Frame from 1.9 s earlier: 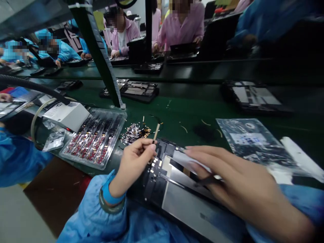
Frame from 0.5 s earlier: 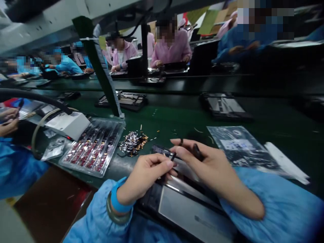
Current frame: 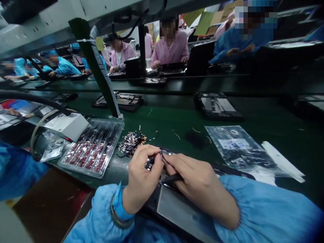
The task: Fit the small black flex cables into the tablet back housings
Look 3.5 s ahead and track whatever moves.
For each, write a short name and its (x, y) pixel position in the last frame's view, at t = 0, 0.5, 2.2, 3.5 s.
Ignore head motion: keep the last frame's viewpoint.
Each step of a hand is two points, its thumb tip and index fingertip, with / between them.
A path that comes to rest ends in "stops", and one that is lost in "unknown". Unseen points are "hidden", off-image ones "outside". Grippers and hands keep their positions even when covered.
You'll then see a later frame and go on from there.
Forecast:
black tweezers: (171, 179) (168, 183) (208, 187) (228, 202)
small black flex cable: (161, 154) (159, 156) (197, 163) (211, 172)
left hand: (158, 155)/(162, 153) (156, 160)/(158, 159) (142, 147)/(151, 137) (185, 168)/(203, 169)
right hand: (170, 163)/(161, 159) (176, 169)/(159, 161) (212, 173)/(203, 166) (243, 189)/(220, 177)

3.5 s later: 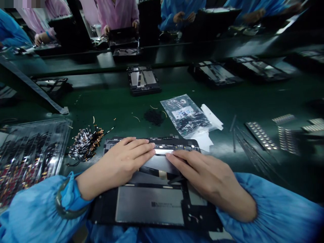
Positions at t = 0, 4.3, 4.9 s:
black tweezers: (175, 180) hidden (266, 130)
tablet back housing: (51, 87) (93, 68) (143, 177)
left hand: (140, 158)/(155, 152) (80, 141)/(95, 135) (96, 141)/(102, 138)
right hand: (185, 162)/(169, 155) (131, 68)/(138, 75) (281, 112)/(249, 122)

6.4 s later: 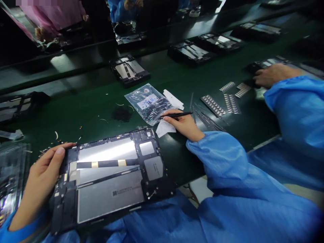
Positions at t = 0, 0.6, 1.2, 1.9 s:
black tweezers: (176, 115) (179, 113) (180, 113) (94, 137)
left hand: (66, 148)/(72, 146) (65, 146)/(74, 146) (64, 149)/(71, 146) (92, 176)/(94, 168)
right hand: (163, 118)/(161, 117) (164, 115)/(164, 113) (167, 115)/(168, 114) (72, 148)/(93, 145)

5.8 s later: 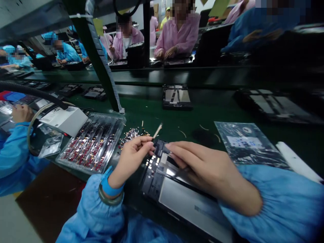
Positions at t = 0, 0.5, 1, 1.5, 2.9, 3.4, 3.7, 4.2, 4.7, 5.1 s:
black tweezers: (206, 155) (191, 158) (222, 151) (182, 182) (287, 150) (214, 178) (214, 182) (213, 181) (232, 194) (231, 197)
small black flex cable: (157, 132) (170, 142) (187, 144) (174, 155) (233, 147) (205, 156) (206, 157) (203, 154) (212, 164) (213, 165)
left hand: (151, 142)/(152, 139) (161, 146)/(161, 146) (183, 154)/(180, 157) (169, 156)/(174, 154) unknown
right hand: (176, 156)/(167, 149) (184, 147)/(179, 149) (190, 144)/(183, 137) (181, 163)/(172, 163) (232, 146)/(231, 160) (220, 166)/(211, 157) (222, 170)/(210, 159) (222, 169)/(209, 161) (252, 180)/(224, 170) (250, 182)/(227, 170)

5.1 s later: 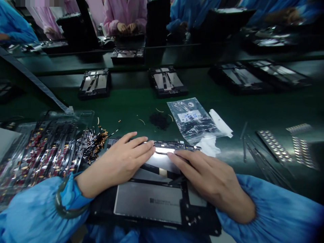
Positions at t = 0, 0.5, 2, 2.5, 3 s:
black tweezers: (175, 181) (176, 179) (224, 177) (224, 177) (293, 193)
tablet back housing: (152, 185) (152, 185) hidden (119, 138) (147, 171)
small black flex cable: (161, 153) (161, 153) hidden hidden (140, 146)
black protective sheet: hidden hidden (171, 196) (169, 197) (186, 224)
right hand: (186, 162)/(171, 154) (185, 162)/(171, 155) (195, 170)/(192, 165) (193, 172)/(190, 165) (232, 148)/(215, 136)

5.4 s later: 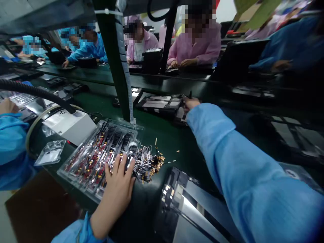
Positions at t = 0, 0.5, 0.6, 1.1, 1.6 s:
tablet back housing: hidden hidden hidden (300, 179) (202, 229)
left hand: (128, 174)/(134, 160) (119, 178)/(132, 164) (118, 180)/(129, 166) (208, 211)/(188, 173) (189, 194)/(169, 186)

